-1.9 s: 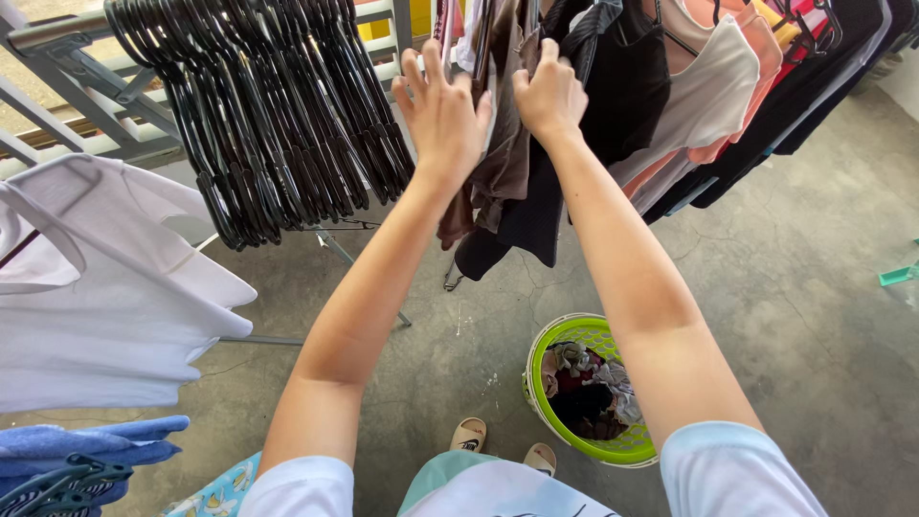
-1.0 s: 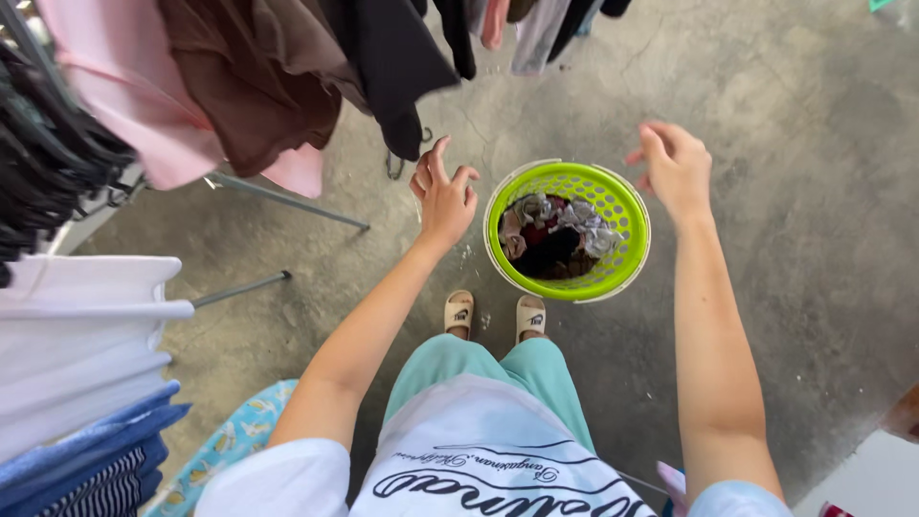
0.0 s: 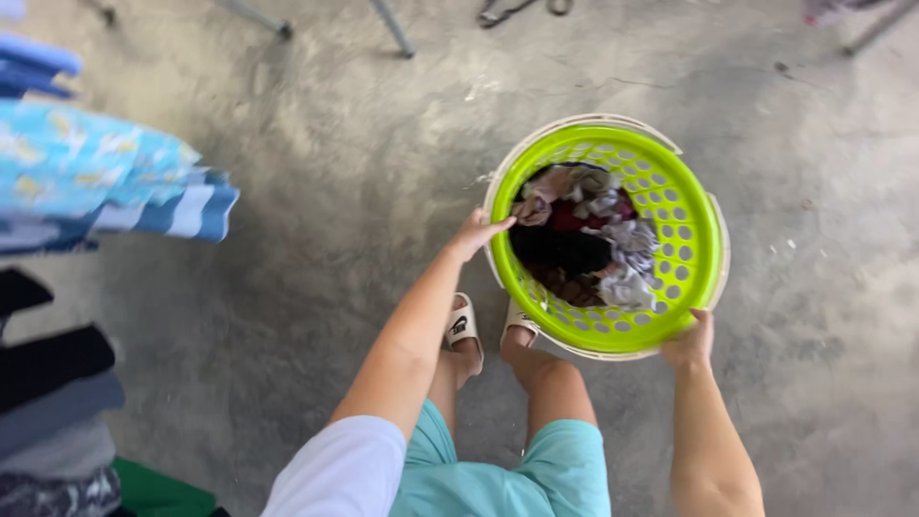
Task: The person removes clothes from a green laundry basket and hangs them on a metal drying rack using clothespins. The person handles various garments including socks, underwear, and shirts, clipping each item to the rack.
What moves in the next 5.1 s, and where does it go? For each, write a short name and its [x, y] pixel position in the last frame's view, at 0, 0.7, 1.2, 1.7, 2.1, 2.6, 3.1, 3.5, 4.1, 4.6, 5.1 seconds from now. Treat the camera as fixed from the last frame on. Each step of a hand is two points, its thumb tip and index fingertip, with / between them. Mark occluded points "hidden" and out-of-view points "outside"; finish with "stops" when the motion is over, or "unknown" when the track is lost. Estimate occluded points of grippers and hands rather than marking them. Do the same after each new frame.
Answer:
green laundry basket: [606, 237] [397, 362] outside stops
left hand: [514, 221]/[501, 215] [407, 369]/[376, 388] [581, 303]/[536, 240] outside outside [911, 336]/[884, 284] outside outside outside unknown
right hand: [695, 302]/[675, 287] [524, 258]/[532, 253] [643, 271]/[624, 254] unknown

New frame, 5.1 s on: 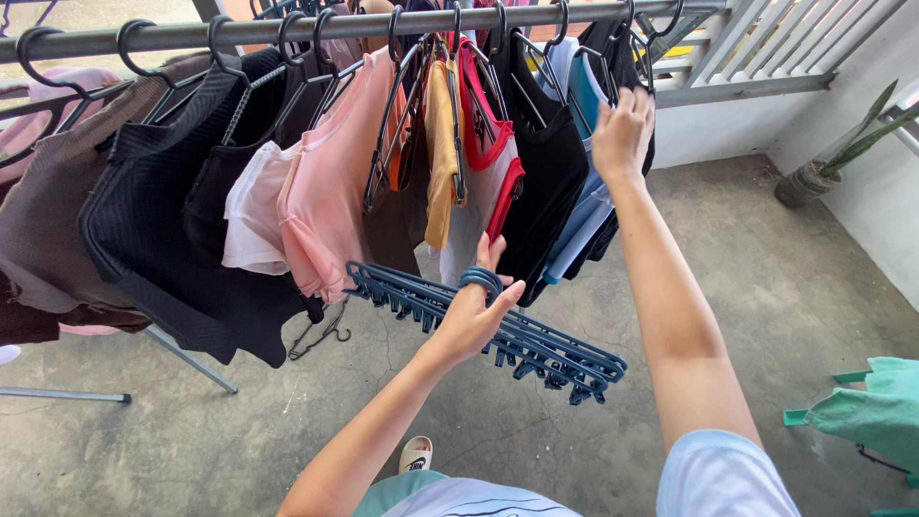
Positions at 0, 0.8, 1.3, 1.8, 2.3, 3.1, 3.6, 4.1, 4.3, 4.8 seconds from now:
dark blue clip hangers: [485, 329] [447, 373] [410, 374] [318, 367] [253, 334] [211, 445] outside outside outside [135, 510]
pale blue and teal top: [586, 180] [552, 156] [552, 156] [552, 156] [552, 156] hidden hidden hidden hidden hidden
black top on hanger: [546, 180] [520, 188] [490, 156] [490, 156] [490, 156] hidden hidden hidden hidden hidden
red and white top: [488, 158] [488, 158] [473, 209] [439, 241] [439, 241] hidden hidden hidden hidden hidden
yellow-orange top: [442, 155] [442, 155] [442, 155] [445, 176] [401, 192] hidden hidden hidden hidden hidden
left hand: [517, 286]/[483, 233] [475, 304]/[440, 254] [441, 311]/[402, 266] [332, 291]/[279, 251] [301, 265]/[254, 224] [177, 391]/[156, 376] outside outside outside outside
right hand: [606, 100]/[625, 87] [557, 102]/[577, 59] [499, 99]/[519, 65] [446, 110]/[471, 93] [308, 62]/[314, 20] [279, 418]/[257, 379] outside outside outside [176, 495]/[189, 483]

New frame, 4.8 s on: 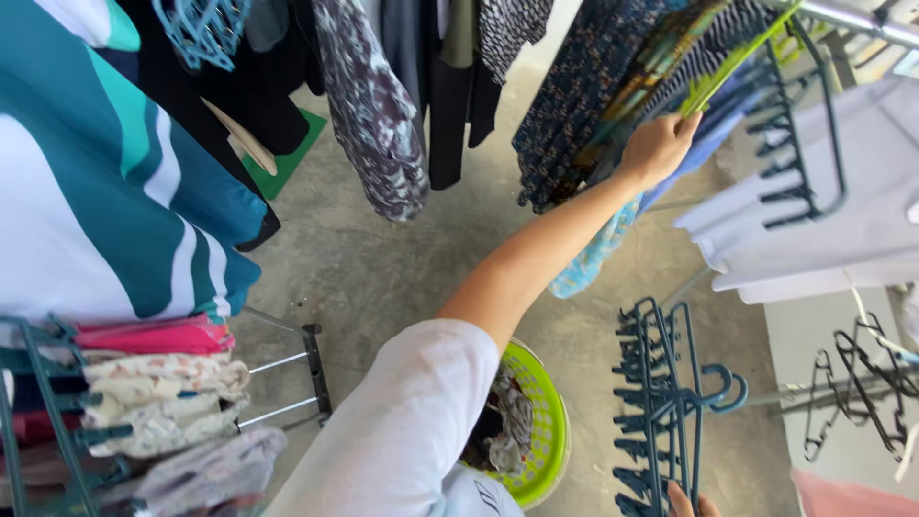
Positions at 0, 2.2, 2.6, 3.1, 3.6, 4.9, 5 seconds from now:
green laundry basket: [517, 424] [517, 424] [517, 424] [517, 424] [517, 424] [529, 438] [535, 419]
dark blue clip hangers: [661, 416] [719, 321] [872, 283] outside hidden hidden hidden
lime clip hanger with blue patterned clothes: [668, 129] [223, 111] [227, 140] stops
left hand: [696, 118]/[680, 141] outside [583, 258]/[603, 243] [470, 319]/[478, 305] [476, 342]/[481, 333] [501, 370]/[499, 349] [491, 360]/[488, 338]
right hand: [662, 465]/[664, 476] [740, 398]/[732, 416] [906, 321]/[889, 331] outside unknown

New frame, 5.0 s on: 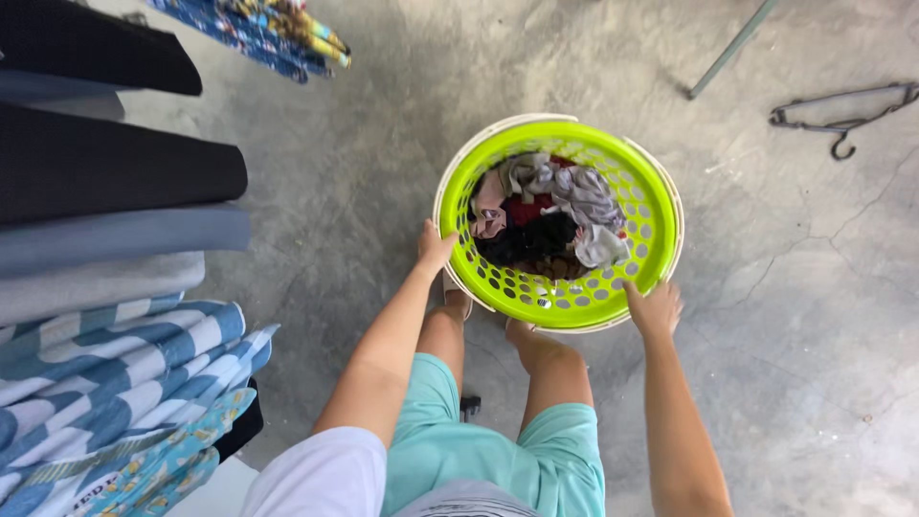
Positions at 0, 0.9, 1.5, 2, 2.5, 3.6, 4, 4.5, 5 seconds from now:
green laundry basket: [559, 223] [512, 252] stops
dusty pink underwear: [488, 205] [514, 240] [517, 251] [539, 367] [488, 388] [345, 281] [319, 296] [319, 364] [279, 392]
left hand: [462, 233]/[438, 219] [477, 241]/[492, 237] [445, 301]/[450, 277] outside [338, 480]/[418, 431] [342, 313]/[357, 284] [336, 308]/[345, 261] [326, 312]/[316, 272] [310, 269]/[320, 236]
right hand: [629, 291]/[653, 281] [529, 235]/[528, 230] [634, 466]/[632, 376] outside/[713, 378] [594, 490]/[562, 456] unknown

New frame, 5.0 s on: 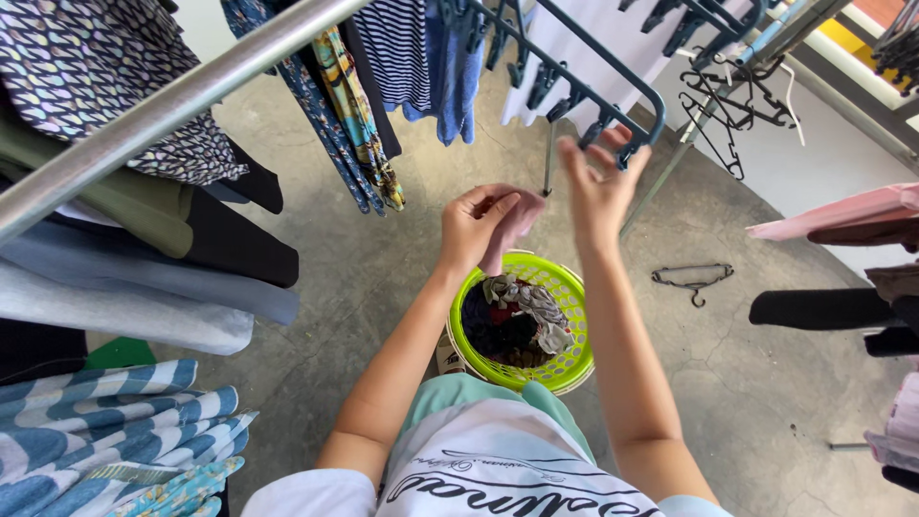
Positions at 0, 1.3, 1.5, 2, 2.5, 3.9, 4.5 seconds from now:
dark blue clip hangers: [553, 65] [514, 80] [547, 84] hidden hidden [510, 108] [510, 108]
dusty pink underwear: [511, 223] [575, 218] [575, 215] [536, 148] stops
grey-taupe underwear: hidden hidden hidden [504, 280] [504, 280] [481, 224] [509, 228]
left hand: [514, 198]/[514, 192] [576, 178]/[577, 165] [573, 178]/[569, 166] [505, 242]/[485, 215] [477, 320]/[481, 310] [452, 220]/[451, 202] [505, 235]/[524, 212]
right hand: [565, 146]/[619, 123] [605, 151]/[595, 139] [606, 148]/[600, 120] [571, 199]/[590, 176] [521, 301]/[521, 294] [521, 226]/[512, 219] [494, 253]/[488, 239]

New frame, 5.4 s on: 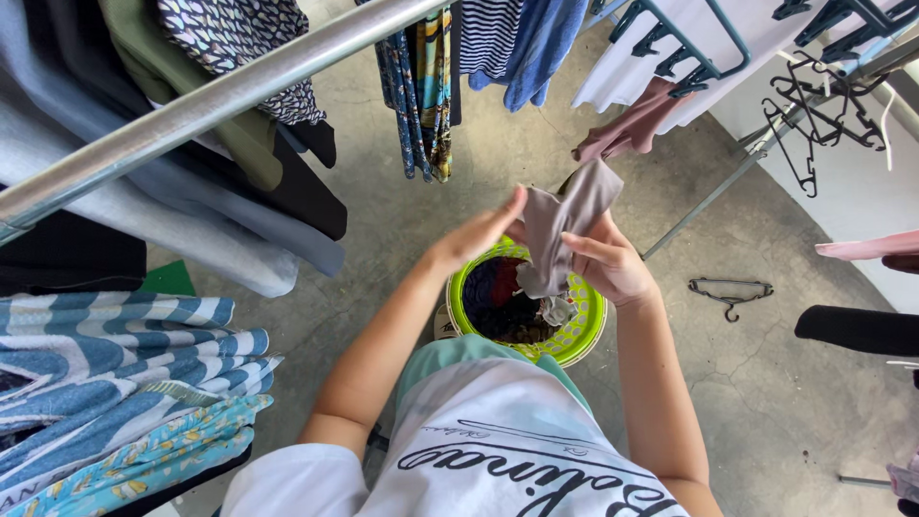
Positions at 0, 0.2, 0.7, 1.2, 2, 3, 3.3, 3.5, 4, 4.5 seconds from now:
dark blue clip hangers: [678, 40] [678, 40] [678, 40] [652, 20] [627, 2] hidden hidden hidden [654, 105] [654, 105]
grey-taupe underwear: [563, 223] [558, 220] [520, 216] [459, 171] [497, 154] hidden hidden hidden hidden hidden
lilac underwear: [535, 275] [535, 275] [535, 275] [535, 275] [535, 275] [535, 275] [545, 262] [531, 261] [547, 294] [550, 262]
left hand: [512, 196]/[524, 231] [540, 206]/[535, 231] [517, 188]/[507, 180] [473, 149]/[456, 134] [485, 103]/[489, 101] unknown
right hand: [571, 241]/[579, 182] [566, 223]/[575, 183] [549, 191]/[549, 184] unknown

